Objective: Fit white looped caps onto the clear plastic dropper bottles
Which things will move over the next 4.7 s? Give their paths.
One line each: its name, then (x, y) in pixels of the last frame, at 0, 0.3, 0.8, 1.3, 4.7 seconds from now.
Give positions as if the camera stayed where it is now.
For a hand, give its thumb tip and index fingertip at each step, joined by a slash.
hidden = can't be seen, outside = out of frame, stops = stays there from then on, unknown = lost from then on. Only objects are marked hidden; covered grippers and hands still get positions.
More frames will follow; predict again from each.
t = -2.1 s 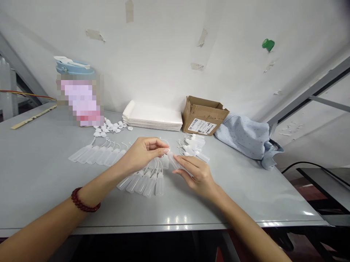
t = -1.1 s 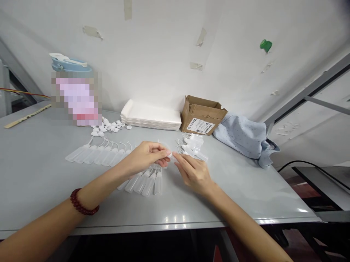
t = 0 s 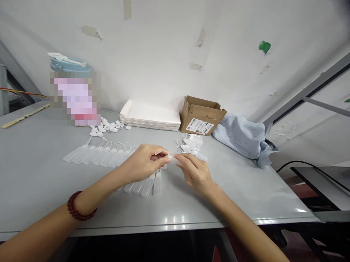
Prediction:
left hand: (171, 159)/(173, 161) (170, 159)/(171, 163) (170, 161)/(173, 164) (172, 159)/(173, 163) (132, 130)/(132, 131)
right hand: (182, 163)/(173, 157) (180, 163)/(174, 156) (181, 157)/(179, 167) (179, 161)/(174, 159) outside

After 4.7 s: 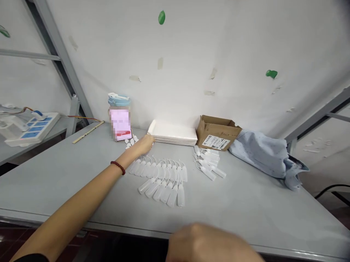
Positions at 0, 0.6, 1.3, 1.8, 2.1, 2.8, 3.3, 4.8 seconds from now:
clear plastic dropper bottle: (181, 196) (181, 196) (182, 194) (188, 178) (192, 176) (192, 172) (193, 173) (194, 176)
white looped cap: hidden (159, 143) (163, 145) (184, 167) (186, 167) (187, 169) stops
left hand: (156, 144)/(156, 145) (162, 146)/(161, 144) (167, 148)/(165, 145) (187, 168)/(185, 168) (188, 169)/(187, 168) (189, 171)/(186, 169) (193, 172)/(188, 170) (192, 175)/(187, 181)
right hand: outside (183, 193)/(181, 183) (182, 210)/(180, 188) (192, 190)/(187, 169) (197, 184)/(186, 168) (190, 175)/(187, 168) (194, 174)/(188, 167) (191, 179)/(189, 169)

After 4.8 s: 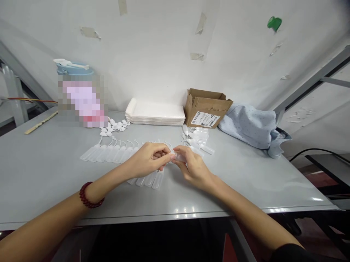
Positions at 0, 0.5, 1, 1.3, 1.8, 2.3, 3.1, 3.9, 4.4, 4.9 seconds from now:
clear plastic dropper bottle: (179, 157) (178, 156) (177, 158) (178, 159) (179, 160) (203, 128) hidden hidden hidden hidden
white looped cap: (173, 153) (169, 153) (171, 154) (171, 156) (173, 157) (199, 123) hidden hidden hidden hidden
clear plastic dropper bottle: (171, 155) (171, 155) (171, 155) (171, 155) (171, 155) (171, 155) (171, 155) (179, 148) (175, 148) (176, 153)
white looped cap: hidden hidden hidden hidden hidden hidden (124, 128) (166, 143) (169, 144) (170, 150)
left hand: (176, 157)/(171, 164) (172, 155)/(172, 158) (174, 152)/(162, 168) (173, 155)/(164, 166) (173, 159)/(174, 163) (112, 111)/(113, 110) (128, 131)/(125, 131) (169, 144)/(165, 145) (172, 146)/(170, 146) (172, 151)/(171, 150)
right hand: (176, 160)/(173, 151) (174, 160)/(175, 149) (172, 165)/(175, 154) (172, 162)/(178, 165) (177, 157)/(189, 172) (201, 130)/(201, 122) (169, 169)/(168, 146) (182, 158)/(172, 141) (175, 155)/(171, 142) (174, 157)/(170, 147)

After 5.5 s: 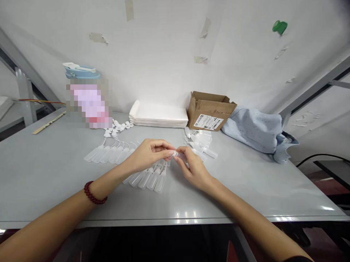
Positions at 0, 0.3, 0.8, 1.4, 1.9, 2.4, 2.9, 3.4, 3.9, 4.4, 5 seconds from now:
clear plastic dropper bottle: (180, 156) (180, 156) (180, 156) (179, 158) (178, 159) (177, 152) (180, 152) (177, 153) (177, 154) (179, 154) (209, 127)
white looped cap: (174, 153) (174, 153) (174, 153) (174, 155) (173, 157) (169, 150) (170, 151) (169, 153) (170, 153) (170, 151) (202, 123)
left hand: (174, 153)/(175, 152) (176, 153)/(169, 162) (176, 154)/(175, 160) (176, 157)/(174, 163) (176, 157)/(175, 163) (172, 153)/(172, 153) (172, 153)/(174, 152) (171, 155)/(167, 164) (170, 155)/(171, 157) (172, 153)/(168, 162) (115, 125)/(110, 119)
right hand: (176, 158)/(175, 154) (177, 159)/(175, 154) (177, 156)/(175, 155) (176, 155)/(176, 157) (179, 151)/(178, 156) (182, 150)/(183, 159) (184, 155)/(180, 150) (182, 152)/(180, 157) (181, 150)/(185, 163) (179, 159)/(175, 155) (208, 133)/(207, 127)

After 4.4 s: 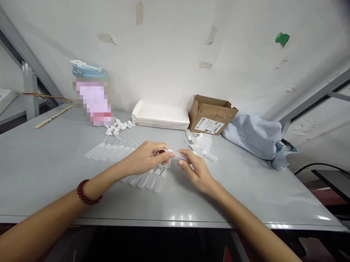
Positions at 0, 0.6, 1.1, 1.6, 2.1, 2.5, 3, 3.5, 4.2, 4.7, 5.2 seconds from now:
clear plastic dropper bottle: (180, 156) (211, 131) (197, 146) hidden hidden hidden hidden hidden hidden hidden hidden
white looped cap: (171, 153) (204, 126) hidden hidden hidden hidden hidden hidden hidden hidden hidden
clear plastic dropper bottle: hidden (168, 160) (168, 160) (168, 160) (168, 160) (168, 160) (183, 153) (180, 157) (180, 162) (181, 164) (181, 166)
white looped cap: hidden hidden hidden hidden hidden (127, 128) (167, 143) (174, 152) (175, 159) stops
left hand: (174, 155)/(169, 163) (117, 123)/(113, 118) (114, 129)/(111, 131) (119, 131)/(115, 134) (123, 134)/(119, 135) (129, 131)/(126, 132) (169, 143)/(168, 144) (177, 153)/(179, 153) (174, 161)/(180, 161) (178, 163)/(179, 164) (178, 165)/(177, 167)
right hand: (180, 161)/(176, 157) (210, 137)/(208, 131) (190, 148)/(189, 138) (171, 167)/(167, 152) (168, 170)/(166, 152) (167, 169)/(167, 152) (182, 162)/(182, 144) (177, 157)/(177, 152) (180, 160)/(180, 156) (181, 161)/(181, 160) (181, 162)/(180, 159)

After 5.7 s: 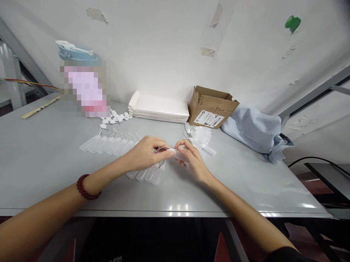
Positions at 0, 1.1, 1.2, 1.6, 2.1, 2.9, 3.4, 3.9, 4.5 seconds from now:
clear plastic dropper bottle: (181, 155) (179, 149) (179, 150) (179, 148) (199, 129) (176, 125) stops
white looped cap: (173, 151) (170, 148) (171, 148) (172, 146) (176, 139) (182, 127) stops
clear plastic dropper bottle: (157, 177) (157, 177) (157, 177) (157, 177) (157, 177) (157, 177) (158, 176) (173, 160) (173, 150)
white looped cap: hidden hidden hidden hidden hidden hidden hidden (152, 128) (171, 138)
left hand: (174, 152)/(167, 161) (173, 148)/(165, 159) (173, 149)/(165, 159) (169, 149)/(171, 149) (101, 113)/(98, 112) (114, 126)/(108, 130) (123, 122)/(115, 121) (155, 128)/(152, 129) (172, 136)/(176, 141)
right hand: (179, 148)/(177, 150) (179, 150)/(172, 149) (179, 148)/(173, 151) (181, 143)/(179, 153) (199, 132)/(200, 123) (160, 172)/(160, 162) (145, 195)/(163, 171) (166, 168)/(173, 147) (171, 161)/(175, 135)

